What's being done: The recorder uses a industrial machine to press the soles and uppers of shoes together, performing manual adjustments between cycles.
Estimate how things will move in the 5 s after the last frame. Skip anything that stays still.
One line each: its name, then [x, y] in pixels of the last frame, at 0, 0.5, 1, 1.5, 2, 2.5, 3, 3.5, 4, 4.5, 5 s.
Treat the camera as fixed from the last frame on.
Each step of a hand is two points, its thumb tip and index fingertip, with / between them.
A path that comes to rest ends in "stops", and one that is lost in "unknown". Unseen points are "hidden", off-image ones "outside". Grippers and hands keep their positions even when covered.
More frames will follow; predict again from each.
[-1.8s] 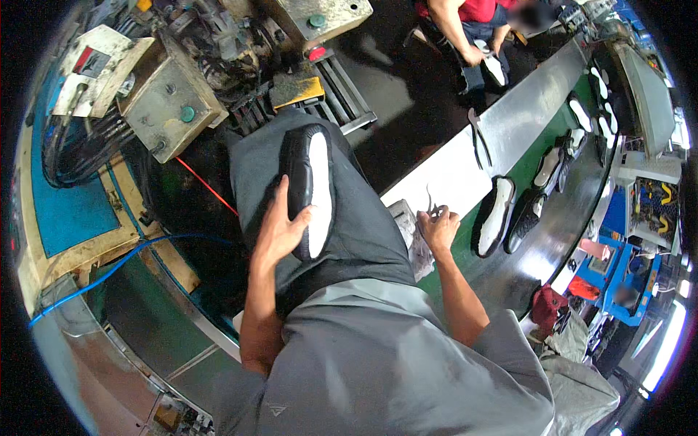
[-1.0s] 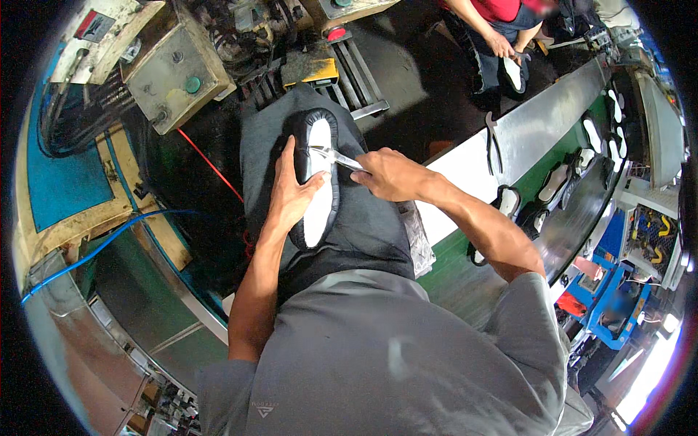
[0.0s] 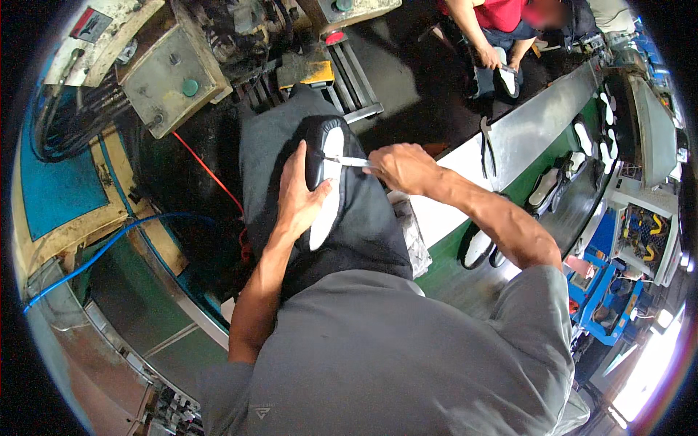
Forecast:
black shoe with white insole: [326, 183] [322, 182] [322, 180] [322, 180] [320, 186] [319, 183] [317, 188] [324, 178] [214, 230] [150, 248] [115, 259]
metal lasting pliers: [349, 161] [345, 158] [344, 150] [360, 145] [332, 162] [329, 145] [341, 145] [340, 213] [398, 170] [410, 194] [433, 195]
black shoe with white insole: [478, 243] [478, 243] [478, 243] [478, 243] [478, 243] [478, 243] [478, 243] [478, 243] [478, 243] [478, 243] [494, 248]
left hand: [328, 183]/[299, 141] [325, 181]/[295, 139] [325, 179]/[295, 139] [318, 152]/[297, 133] [330, 175]/[295, 135] [334, 175]/[293, 135] [312, 205]/[291, 169] [331, 228]/[296, 173] [234, 255]/[204, 229] [135, 266]/[125, 256] [288, 149]/[283, 127]
right hand: [367, 171]/[384, 168] [348, 176]/[366, 186] [349, 167]/[365, 173] [368, 165]/[383, 161] [341, 176]/[360, 169] [338, 165]/[355, 157] [348, 161]/[362, 157] [360, 212]/[365, 198] [395, 186]/[395, 184] [399, 191]/[411, 186] [461, 247]/[486, 248]

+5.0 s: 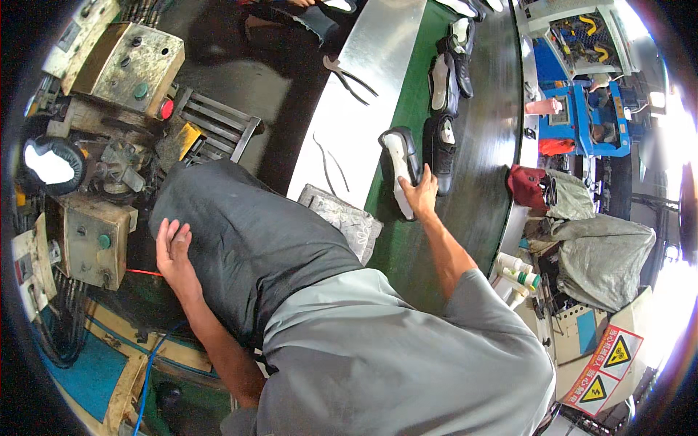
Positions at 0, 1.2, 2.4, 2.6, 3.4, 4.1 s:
black shoe with white insole: [400, 169] [202, 281] [213, 263] [209, 259] [195, 234] [39, 158]
black shoe with white insole: [52, 166] [52, 166] [52, 166] [52, 166] [52, 166] [45, 199]
left hand: [177, 233]/[166, 220] [167, 239]/[159, 221] [178, 226]/[173, 208] [173, 216]/[170, 200] [169, 205]/[167, 194] [41, 203]/[44, 188]
right hand: [399, 179]/[425, 162] [182, 259]/[176, 215] [201, 232]/[197, 201] [220, 254]/[207, 196] [262, 263]/[225, 255] [109, 178]/[68, 162]

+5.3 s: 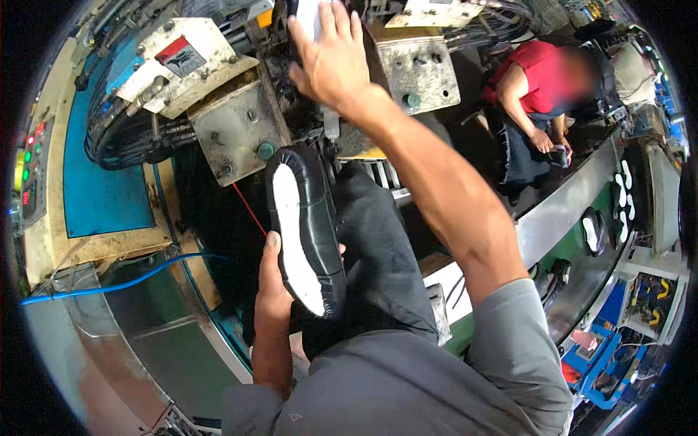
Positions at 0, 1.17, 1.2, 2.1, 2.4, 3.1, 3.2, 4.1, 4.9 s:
black shoe with white insole: [311, 22] hidden hidden [332, 81] stops
black shoe with white insole: [305, 232] [301, 235] [298, 241] [175, 281] [151, 289] [151, 289] [151, 289] [151, 289] hidden
black shoe with white insole: [510, 346] [510, 346] [510, 346] [510, 346] [491, 353] [521, 350] [539, 362] [439, 352] [451, 350]
left hand: [269, 231]/[317, 218] [290, 266]/[291, 235] [287, 273]/[289, 243] [295, 223]/[297, 208] [384, 240]/[385, 226] [471, 301]/[472, 274] [481, 312]/[487, 281] [380, 259]/[381, 228] [371, 264]/[373, 238]
right hand: [296, 62]/[296, 17] [327, 243]/[324, 252] [321, 251]/[324, 262] [479, 302]/[481, 297] [474, 350]/[484, 357] [519, 344]/[507, 327] [515, 332]/[504, 296] [385, 280]/[403, 237] [400, 291]/[407, 238]

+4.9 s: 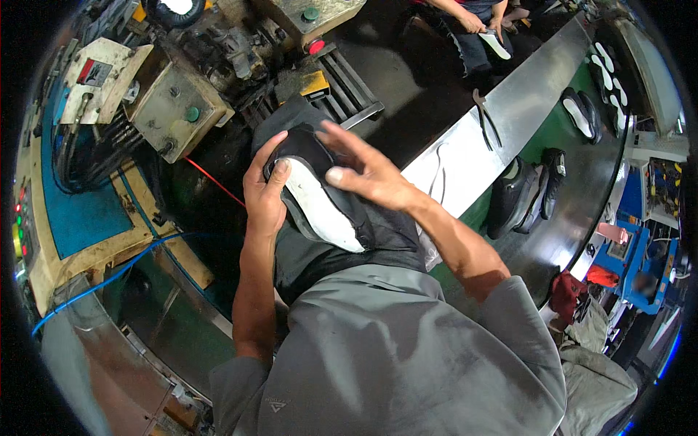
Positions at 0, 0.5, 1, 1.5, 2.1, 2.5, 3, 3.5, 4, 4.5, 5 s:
black shoe with white insole: [174, 10] [174, 10] [174, 10] [174, 10] [174, 10] [174, 10] [174, 10] [174, 10] outside [174, 162] [203, 180]
black shoe with white insole: [318, 191] [333, 191] [325, 189] [334, 187] [347, 188] [344, 190] [346, 182] [346, 148] outside outside outside
left hand: [286, 162]/[284, 136] [301, 155]/[302, 130] [308, 156]/[301, 130] [309, 157]/[309, 128] [311, 150]/[315, 131] [322, 155]/[321, 129] [341, 196]/[327, 169] [314, 166]/[325, 159] [178, 12]/[190, 9] [168, 197]/[202, 167] [211, 220]/[217, 180]
right hand: [327, 181]/[324, 125] [319, 189]/[320, 118] [340, 173]/[332, 153] [314, 179]/[310, 125] [337, 151]/[333, 123] [343, 142]/[330, 126] [360, 203]/[375, 164] [372, 215]/[357, 172] [301, 87]/[272, 37] [203, 40]/[186, 14] [203, 53]/[180, 26]

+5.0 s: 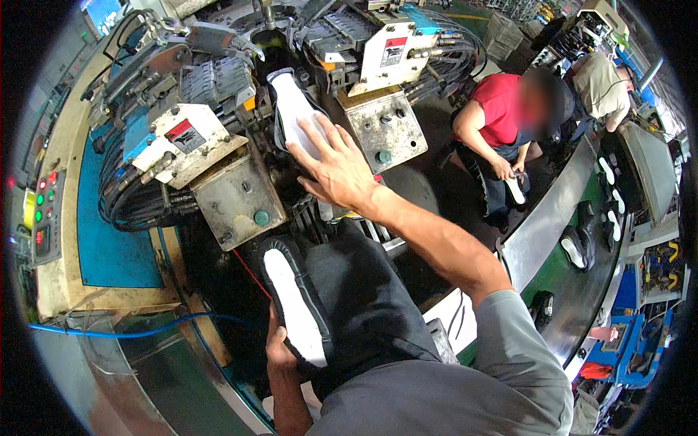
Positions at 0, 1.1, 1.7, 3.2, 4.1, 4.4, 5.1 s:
black shoe with white insole: [294, 305] [335, 282] [320, 290] [154, 339] [154, 339] hidden hidden
black shoe with white insole: [296, 114] [275, 59] hidden hidden hidden hidden hidden
black shoe with white insole: [515, 345] [515, 345] [515, 345] [492, 341] [406, 337] stops
left hand: [282, 331]/[283, 292] [319, 289]/[318, 266] [323, 316]/[302, 278] [390, 286]/[389, 275] [378, 281]/[368, 263] [364, 273]/[359, 261] [372, 292]/[366, 263]
right hand: [303, 180]/[289, 143] [270, 107]/[263, 77] [346, 299]/[340, 285] [475, 360]/[484, 364] [392, 339]/[406, 304] [388, 299]/[394, 272] [410, 289]/[388, 277]

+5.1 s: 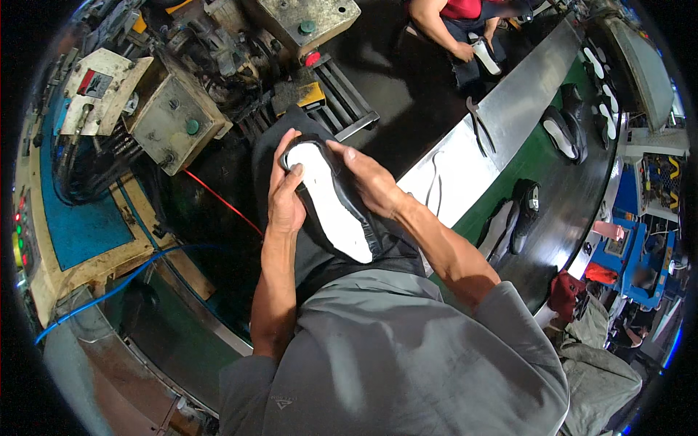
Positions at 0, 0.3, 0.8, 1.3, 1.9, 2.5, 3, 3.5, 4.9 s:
black shoe with white insole: hidden [189, 11] [189, 11] [189, 11] [165, 34] [182, 204] [218, 161] [220, 129] [309, 195]
black shoe with white insole: [330, 199] [340, 193] [327, 175] [325, 168] hidden outside outside hidden hidden
left hand: [300, 162]/[292, 132] [294, 158]/[301, 140] [308, 144]/[299, 133] [290, 137]/[291, 130] [171, 60]/[181, 49] [173, 215]/[216, 187] [211, 183]/[242, 168] [217, 161]/[238, 147] [328, 261]/[300, 220]
right hand: [347, 150]/[326, 146] [337, 161]/[338, 149] [350, 245]/[325, 216] [361, 236]/[339, 210] [249, 70]/[220, 35] [194, 66]/[172, 39] [180, 32]/[164, 9] [183, 27]/[173, 7] [345, 176]/[282, 136]

